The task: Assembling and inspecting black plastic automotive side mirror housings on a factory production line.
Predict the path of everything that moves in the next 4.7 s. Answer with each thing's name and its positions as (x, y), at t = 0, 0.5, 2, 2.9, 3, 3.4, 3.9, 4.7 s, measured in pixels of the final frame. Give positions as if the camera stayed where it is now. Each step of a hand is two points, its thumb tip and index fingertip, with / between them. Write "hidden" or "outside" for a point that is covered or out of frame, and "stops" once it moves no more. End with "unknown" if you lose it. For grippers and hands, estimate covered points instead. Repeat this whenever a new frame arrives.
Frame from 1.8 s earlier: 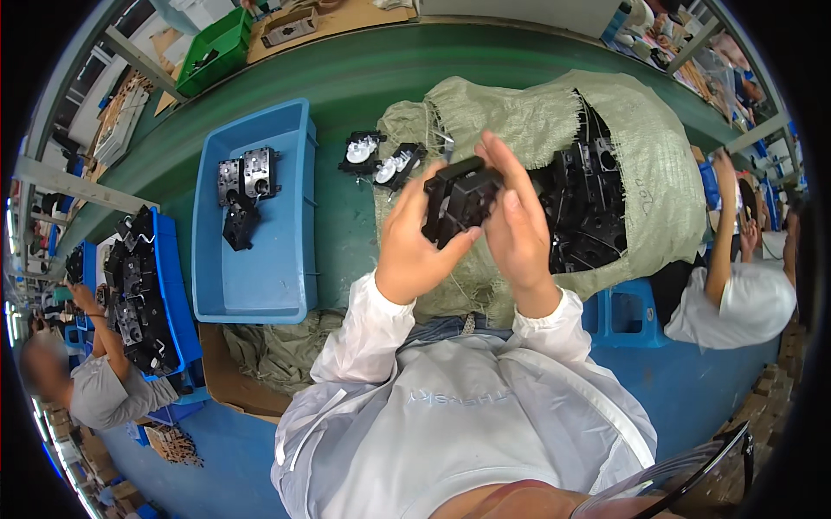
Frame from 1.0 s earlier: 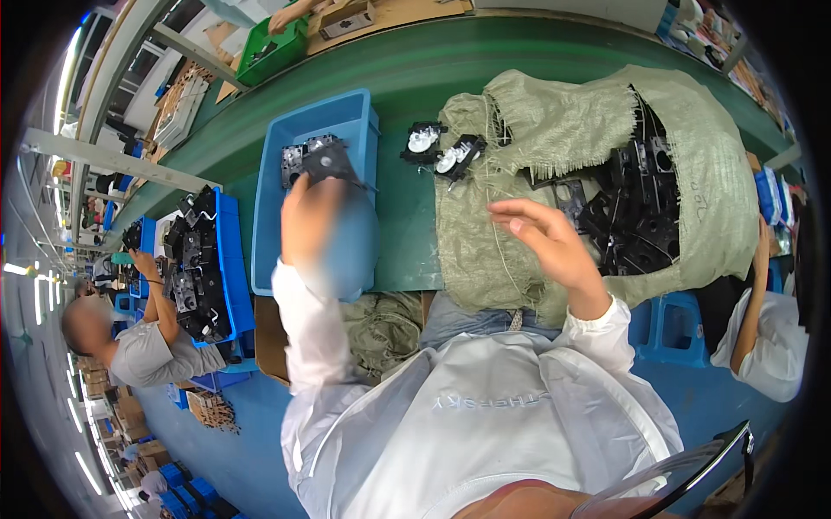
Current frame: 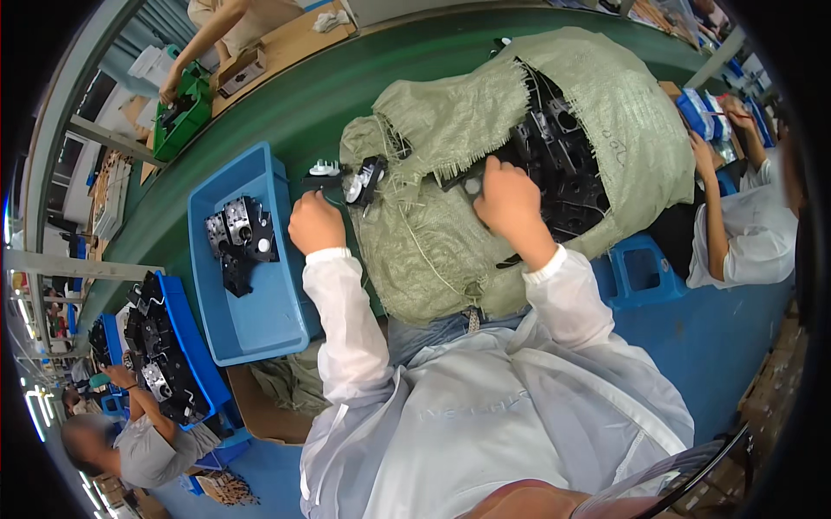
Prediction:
black mechanism with white gears and metal rod: (325, 176) (311, 199) (367, 208) (376, 205) (373, 205) (346, 221) (323, 235) (245, 204)
black plastic cover: (465, 179) (468, 185) (397, 175) (395, 191) (394, 196) (369, 205) (341, 219) (258, 199)
left hand: (319, 194)/(316, 198) (290, 196)/(290, 196) (316, 181)/(333, 183) (332, 176)/(343, 176) (335, 185)/(344, 175) (376, 240)/(336, 205) (352, 257)/(307, 234) (231, 184)/(218, 193)
right hand: (485, 196)/(494, 173) (465, 212)/(477, 192) (421, 214)/(407, 160) (417, 210)/(395, 158) (419, 211)/(392, 155) (381, 175)/(363, 143) (349, 173)/(318, 179) (327, 187)/(321, 172)

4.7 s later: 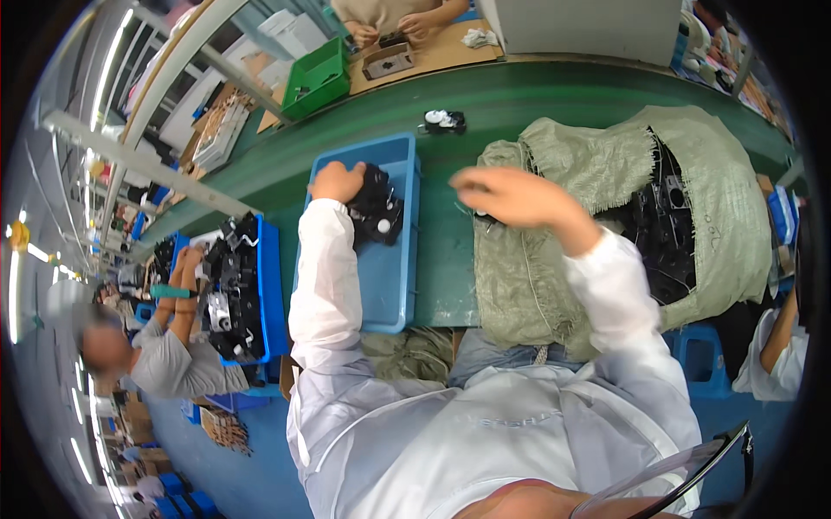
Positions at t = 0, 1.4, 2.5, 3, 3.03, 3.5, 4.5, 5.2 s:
black mechanism with white gears and metal rod: (443, 122) (394, 200) (526, 254) (530, 260) (530, 259) (523, 254) (524, 265) (519, 284)
black plastic cover: hidden (557, 226) (549, 252) (544, 248) (543, 247) (544, 251) (541, 257) (534, 279)
left hand: (359, 163)/(342, 167) (326, 209)/(345, 208) (491, 208)/(503, 231) (495, 211)/(506, 234) (495, 211)/(506, 234) (490, 208)/(501, 231) (498, 220)/(506, 238) (493, 240)/(499, 259)
right hand: (465, 195)/(459, 180) (557, 252)/(559, 210) (568, 220)/(538, 207) (560, 218)/(534, 207) (560, 217)/(533, 207) (561, 215)/(529, 209) (552, 228)/(528, 220) (543, 245)/(517, 239)

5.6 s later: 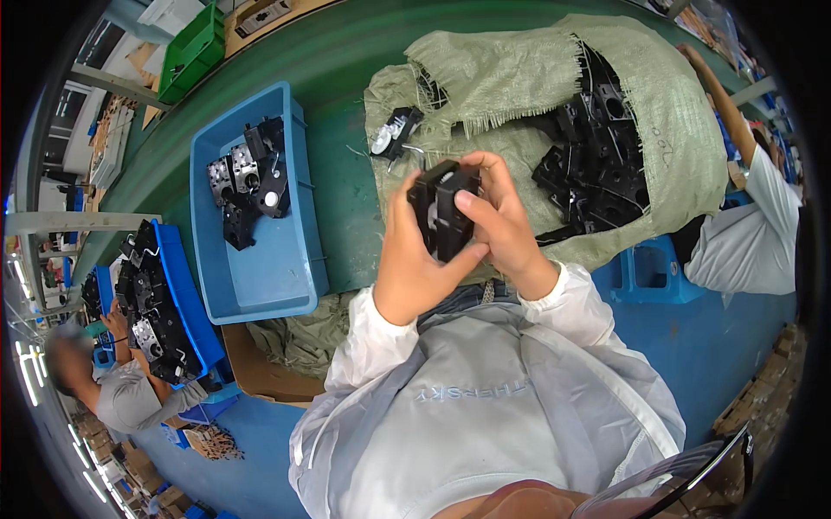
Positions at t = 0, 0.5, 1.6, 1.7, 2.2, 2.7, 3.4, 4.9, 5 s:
black mechanism with white gears and metal rod: (428, 211) (453, 232) (266, 247) stops
black plastic cover: (453, 211) (465, 236) (271, 255) stops
black mechanism with white gears and metal rod: (395, 134) (395, 134) (395, 134) (395, 134) (384, 148) (410, 213) (441, 211) (446, 200) (457, 201)
black plastic cover: hidden (558, 172) (558, 172) (500, 178) (504, 180) (493, 198) (479, 205) (469, 197) (479, 206)
left hand: (465, 229)/(428, 188) (466, 256)/(441, 234) (393, 160)/(381, 167) (396, 159)/(384, 164) (359, 168)/(354, 162) (352, 170)/(371, 181) (392, 159)/(410, 175) (475, 221)/(432, 158) (484, 226)/(433, 156)
right hand: (469, 184)/(459, 157) (487, 177)/(461, 201) (531, 178)/(515, 153) (527, 178)/(508, 154) (503, 176)/(513, 145) (496, 180)/(494, 115) (473, 177)/(471, 126) (497, 168)/(482, 133) (505, 173)/(485, 131)

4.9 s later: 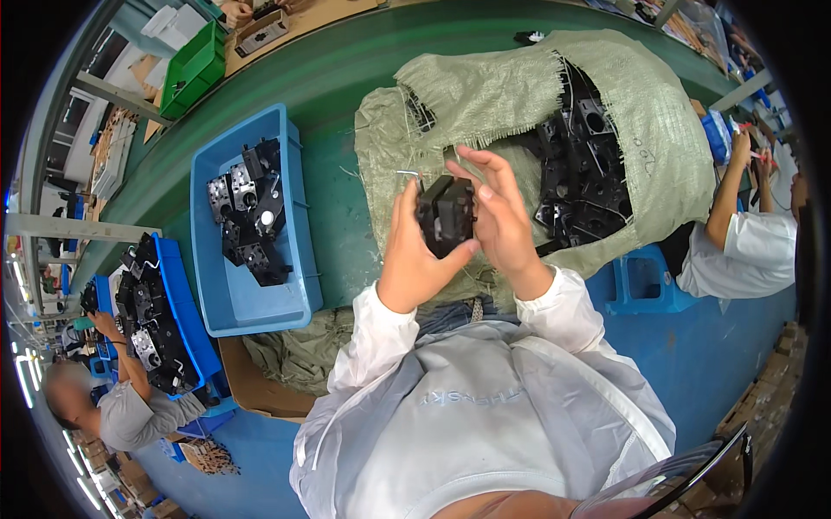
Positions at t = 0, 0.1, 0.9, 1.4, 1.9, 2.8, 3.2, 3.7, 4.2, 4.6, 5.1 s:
black mechanism with white gears and metal rod: (432, 218) (443, 218) (399, 224) (433, 222) (445, 236) (288, 276) (246, 288) stops
black plastic cover: (453, 214) (462, 222) (414, 219) (449, 215) (456, 242) (294, 283) (250, 295) stops
black mechanism with white gears and metal rod: (530, 38) (530, 38) (530, 38) (530, 38) (530, 38) (530, 38) (389, 43) outside (440, 103) (482, 164) (480, 184)
black plastic cover: hidden hidden hidden hidden hidden hidden hidden (581, 172) (599, 170) (576, 159) (517, 179)
left hand: (462, 238)/(420, 178) (470, 243)/(420, 176) (389, 235)/(390, 174) (444, 242)/(407, 191) (454, 260)/(427, 229) (365, 77)/(351, 75) (392, 85)/(369, 85) (345, 54)/(337, 59) (322, 101)/(349, 110) (410, 111)/(429, 136) (418, 128)/(440, 153)
right hand: (481, 186)/(467, 153) (487, 191)/(469, 151) (480, 220)/(463, 197) (460, 218)/(458, 178) (480, 180)/(454, 204) (542, 195)/(537, 184) (599, 223)/(595, 214) (591, 183)/(601, 164) (629, 178)/(631, 174) (560, 208)/(571, 158) (549, 195)/(538, 146)

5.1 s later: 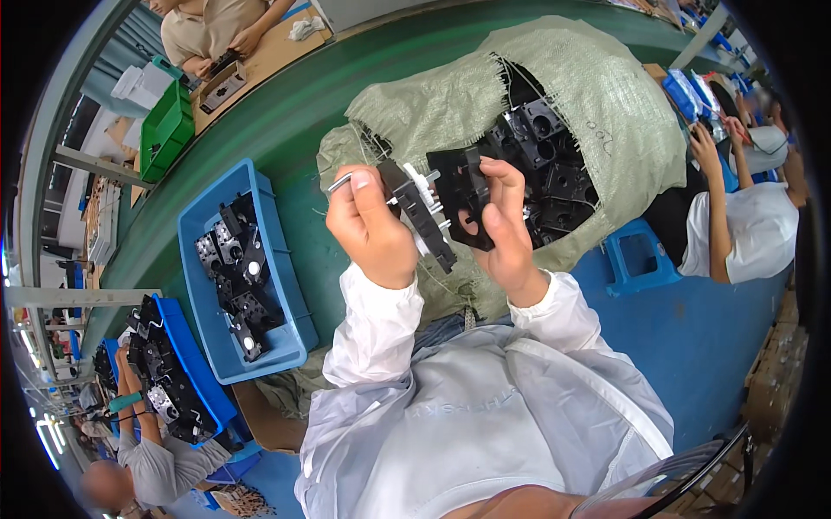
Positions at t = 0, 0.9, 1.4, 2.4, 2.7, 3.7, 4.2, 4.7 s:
black mechanism with white gears and metal rod: (417, 213) (449, 224) (463, 215) (425, 199) (467, 229) (369, 263) (263, 318) hidden
black plastic cover: (461, 196) (466, 201) (476, 203) (456, 200) (488, 228) (404, 252) (282, 309) hidden
left hand: (355, 171)/(382, 188) (388, 169)/(405, 182) (406, 166)/(421, 182) (466, 240)/(435, 200) (481, 256)/(466, 208) (412, 268)/(377, 247) (268, 315)/(255, 311) (303, 277)/(289, 260)
right hand: (494, 205)/(478, 157) (476, 217)/(480, 170) (480, 221)/(483, 175) (495, 198)/(486, 145) (517, 179)/(482, 176) (455, 178)/(426, 183) (463, 210)/(455, 214) (489, 211)/(483, 208)

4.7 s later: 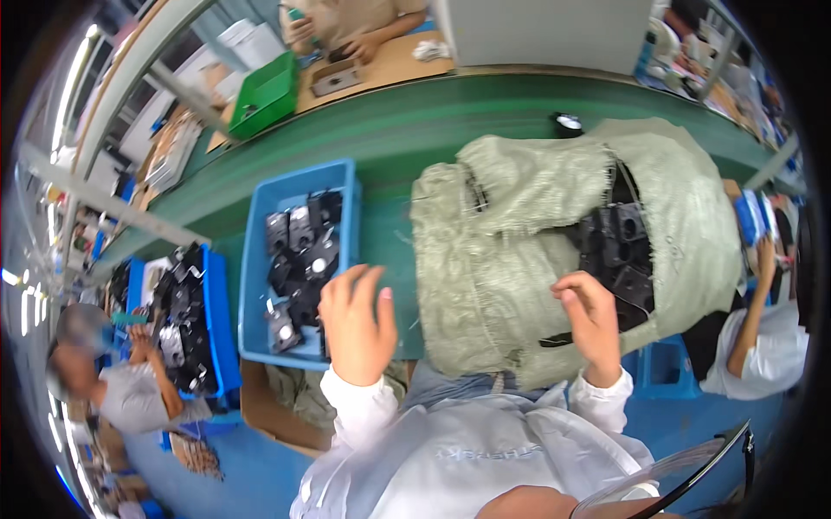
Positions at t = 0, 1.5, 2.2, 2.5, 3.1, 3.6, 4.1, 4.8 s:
black mechanism with white gears and metal rod: (566, 126) (541, 74) (573, 280) (572, 279) (573, 275) (569, 281) (576, 284) (578, 306)
black plastic cover: hidden (623, 227) (622, 257) (586, 262) (580, 260) (575, 273) (573, 280) (571, 311)
left hand: (381, 292)/(373, 272) (521, 75)/(511, 75) (515, 192)/(522, 219) (522, 196)/(529, 224) (525, 204)/(531, 225) (516, 217)/(522, 235) (521, 229)/(527, 232) (557, 342)/(556, 259)
right hand: (565, 294)/(560, 289) (637, 240)/(638, 199) (632, 317)/(641, 277) (586, 312)/(617, 226) (573, 306)/(602, 226) (553, 316)/(594, 232) (531, 334)/(580, 245) (603, 302)/(586, 251)

